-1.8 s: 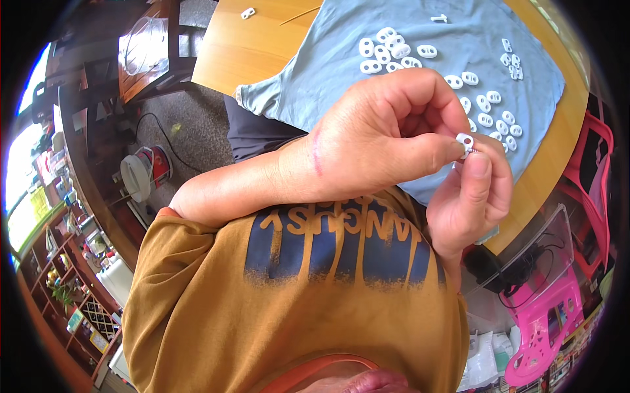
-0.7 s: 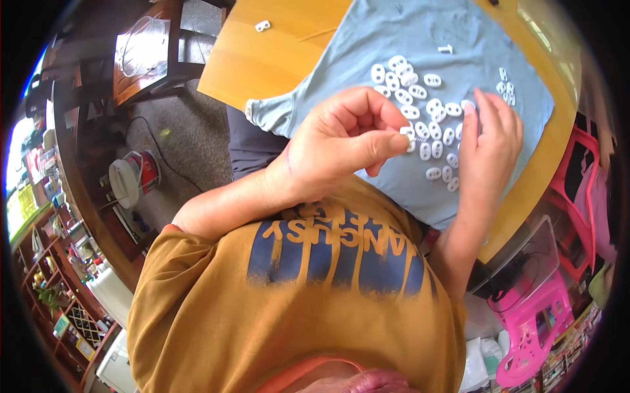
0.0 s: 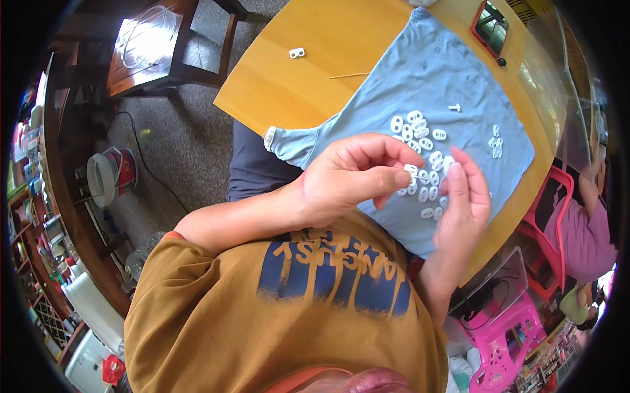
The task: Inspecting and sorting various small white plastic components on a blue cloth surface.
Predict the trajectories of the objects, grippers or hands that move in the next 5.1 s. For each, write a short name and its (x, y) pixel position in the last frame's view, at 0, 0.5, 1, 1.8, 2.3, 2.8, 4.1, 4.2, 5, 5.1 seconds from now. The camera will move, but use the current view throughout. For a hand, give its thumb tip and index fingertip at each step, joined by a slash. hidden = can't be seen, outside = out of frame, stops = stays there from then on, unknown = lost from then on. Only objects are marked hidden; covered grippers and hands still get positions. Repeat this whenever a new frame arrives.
white cord lock inner slider: (411, 175) (425, 192) (425, 189) (426, 190) (428, 189) (432, 192) (434, 204) (437, 195) hidden hidden
white oval cord lock shell: (449, 165) (440, 182) (443, 188) (447, 184) (441, 185) (442, 189) (439, 206) (442, 196) hidden hidden
small metal spring: (421, 177) (437, 195) (434, 189) (437, 191) hidden hidden hidden hidden hidden hidden
left hand: (404, 176)/(416, 164) (418, 193)/(426, 185) (421, 192)/(426, 179) (424, 194)/(425, 181) (425, 194)/(426, 179) (422, 204)/(441, 166) (417, 209)/(436, 187) (418, 204)/(437, 185) outside (460, 17)/(452, 12)
right hand: (457, 166)/(454, 153) (453, 177)/(447, 175) (462, 182)/(449, 185) (458, 186)/(462, 184) (450, 191)/(458, 184) (441, 201)/(451, 175) (445, 216)/(444, 181) (445, 210)/(441, 180) (440, 210)/(448, 196) (437, 206)/(445, 194)

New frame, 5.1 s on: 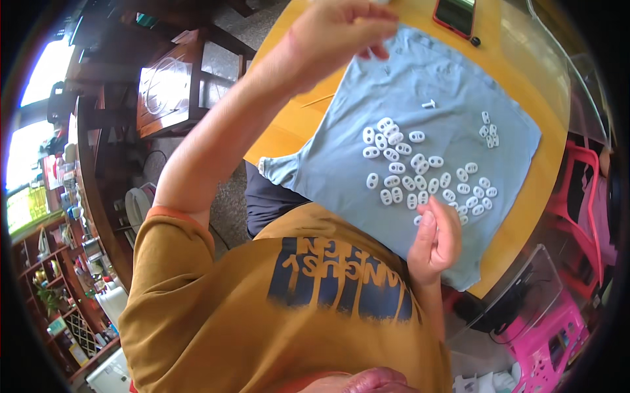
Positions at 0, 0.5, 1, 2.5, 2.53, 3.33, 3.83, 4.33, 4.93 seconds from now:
white cord lock inner slider: (485, 117) (485, 117) (485, 117) (485, 117) (485, 117) (482, 139) (478, 158) (421, 221) (419, 231)
small metal spring: hidden hidden hidden (429, 212) (429, 211) (437, 209) (447, 213) (441, 222) (430, 228)
left hand: (391, 11)/(389, 9) (371, 81)/(377, 72) (365, 82)/(370, 75) (412, 208)/(421, 204) (411, 209)/(419, 205) (481, 121)/(479, 109) (473, 160)/(474, 153) (415, 219)/(423, 205) (414, 229)/(417, 217)
right hand: (429, 214)/(433, 199) (430, 214)/(432, 199) (430, 214)/(433, 197) (428, 219)/(435, 201) (426, 217)/(432, 200) (435, 211)/(442, 209) (446, 216)/(453, 213) (451, 225)/(442, 218) (441, 227)/(434, 224)

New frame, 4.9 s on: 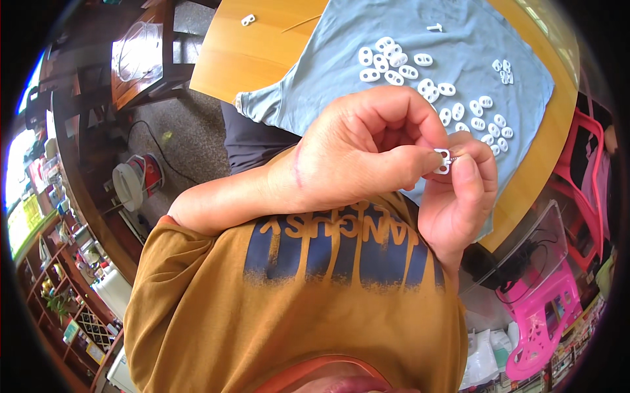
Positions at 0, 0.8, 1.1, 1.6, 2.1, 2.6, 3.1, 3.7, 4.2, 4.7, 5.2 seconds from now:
white cord lock inner slider: (442, 161) (441, 157) (437, 155) (427, 144) (432, 134) (415, 131) (413, 130) (415, 118) (421, 122) (421, 123) (421, 117)
white oval cord lock shell: (485, 102) (485, 102) (485, 102) (485, 102) (485, 102) (485, 103) (487, 118) (459, 108) (456, 110) (455, 114) (445, 116)
small metal spring: (452, 160) (446, 158) (440, 151) (427, 140) (444, 134) hidden hidden (433, 118) (439, 120) (438, 120) hidden
left hand: (434, 160)/(437, 145) (429, 160)/(435, 146) (423, 160)/(431, 150) (416, 144)/(418, 131) (418, 130)/(423, 119) (404, 128)/(418, 113) (400, 125)/(411, 117) (404, 118)/(420, 101) (416, 121)/(427, 101) (417, 123)/(428, 104) (415, 122)/(432, 87)
right hand: (467, 159)/(456, 156) (457, 161)/(452, 154) (446, 160)/(442, 158) (437, 148)/(430, 147) (469, 136)/(466, 117) (486, 107)/(492, 94) (494, 119)/(499, 109) (478, 111)/(463, 89) (472, 125)/(464, 96) (458, 132)/(465, 105) (443, 132)/(455, 105)

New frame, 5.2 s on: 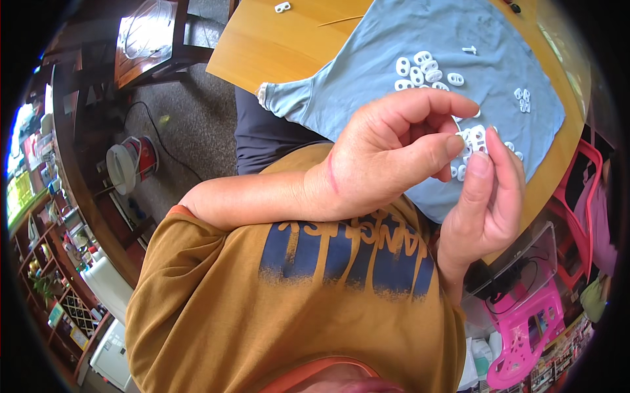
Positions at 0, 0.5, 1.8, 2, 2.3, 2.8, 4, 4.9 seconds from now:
white cord lock inner slider: (463, 140) (469, 149) (467, 163) (466, 161) (460, 160) (457, 156) hidden hidden
white oval cord lock shell: (478, 140) (479, 145) (477, 157) (473, 156) (465, 156) (461, 154) hidden hidden
left hand: (456, 144)/(471, 112) (457, 156)/(476, 119) (449, 171)/(469, 136) (448, 172)/(466, 136) (442, 174)/(459, 144) (437, 168)/(453, 138) outside (510, 94)/(513, 91)
right hand: (473, 155)/(488, 132) (470, 161)/(486, 129) (482, 182)/(481, 131) (481, 180)/(477, 128) (472, 171)/(468, 128) (463, 168)/(464, 127) (440, 145)/(455, 126) (438, 158)/(453, 132)

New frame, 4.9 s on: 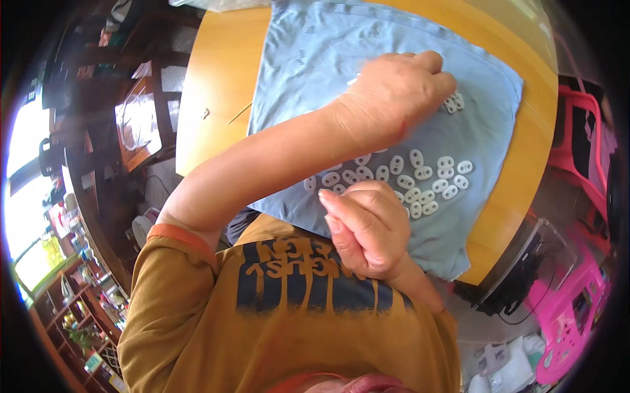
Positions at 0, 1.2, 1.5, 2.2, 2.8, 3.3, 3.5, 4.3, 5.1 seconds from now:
white cord lock inner slider: hidden (285, 221) (281, 217) hidden hidden hidden (280, 172) hidden (278, 191)
small metal spring: hidden hidden hidden hidden hidden hidden (308, 72) (300, 177) (313, 189)
left hand: (433, 98)/(437, 92) (283, 212)/(300, 207) (284, 221)/(298, 201) (292, 175)/(292, 162) (296, 185)/(292, 172) (298, 181)/(293, 170) (296, 178)/(292, 167) (295, 186)/(294, 177) (280, 194)/(294, 166)
right hand: (334, 215)/(327, 192) (317, 218)/(313, 208) (316, 221)/(308, 210) (314, 102)/(313, 85) (317, 61)/(326, 58) (318, 62)/(321, 60) (316, 73)/(317, 72) (305, 183)/(305, 164) (315, 188)/(322, 164)

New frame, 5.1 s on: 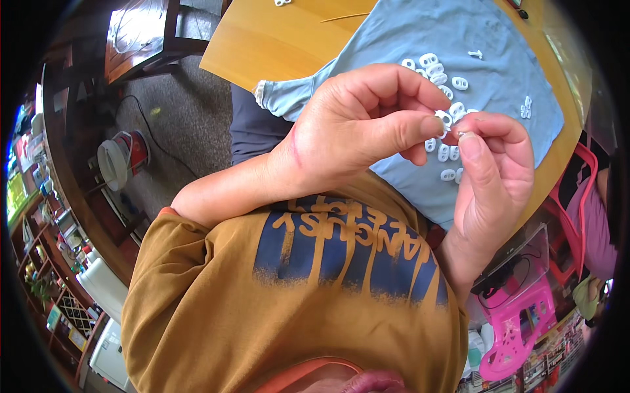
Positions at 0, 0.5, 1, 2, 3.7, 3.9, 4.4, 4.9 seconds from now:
white cord lock inner slider: (443, 123) (443, 123) (444, 128) (445, 126) (445, 127) (442, 130) (443, 133) (443, 138)
small metal spring: (461, 135) (452, 132) (453, 134) (458, 133) (450, 135) (445, 136) (450, 140) (448, 143)
left hand: (435, 126)/(441, 103) (436, 127)/(442, 108) (435, 134)/(442, 112) (436, 126)/(440, 113) (435, 135)/(436, 120) (431, 135)/(432, 123) (428, 137)/(434, 120) (429, 150)/(444, 120)
right hand: (470, 136)/(480, 117) (462, 138)/(475, 121) (455, 143)/(474, 131) (462, 143)/(472, 124) (447, 138)/(453, 134) (445, 140)/(451, 130) (445, 144)/(455, 127) (446, 149)/(454, 140)

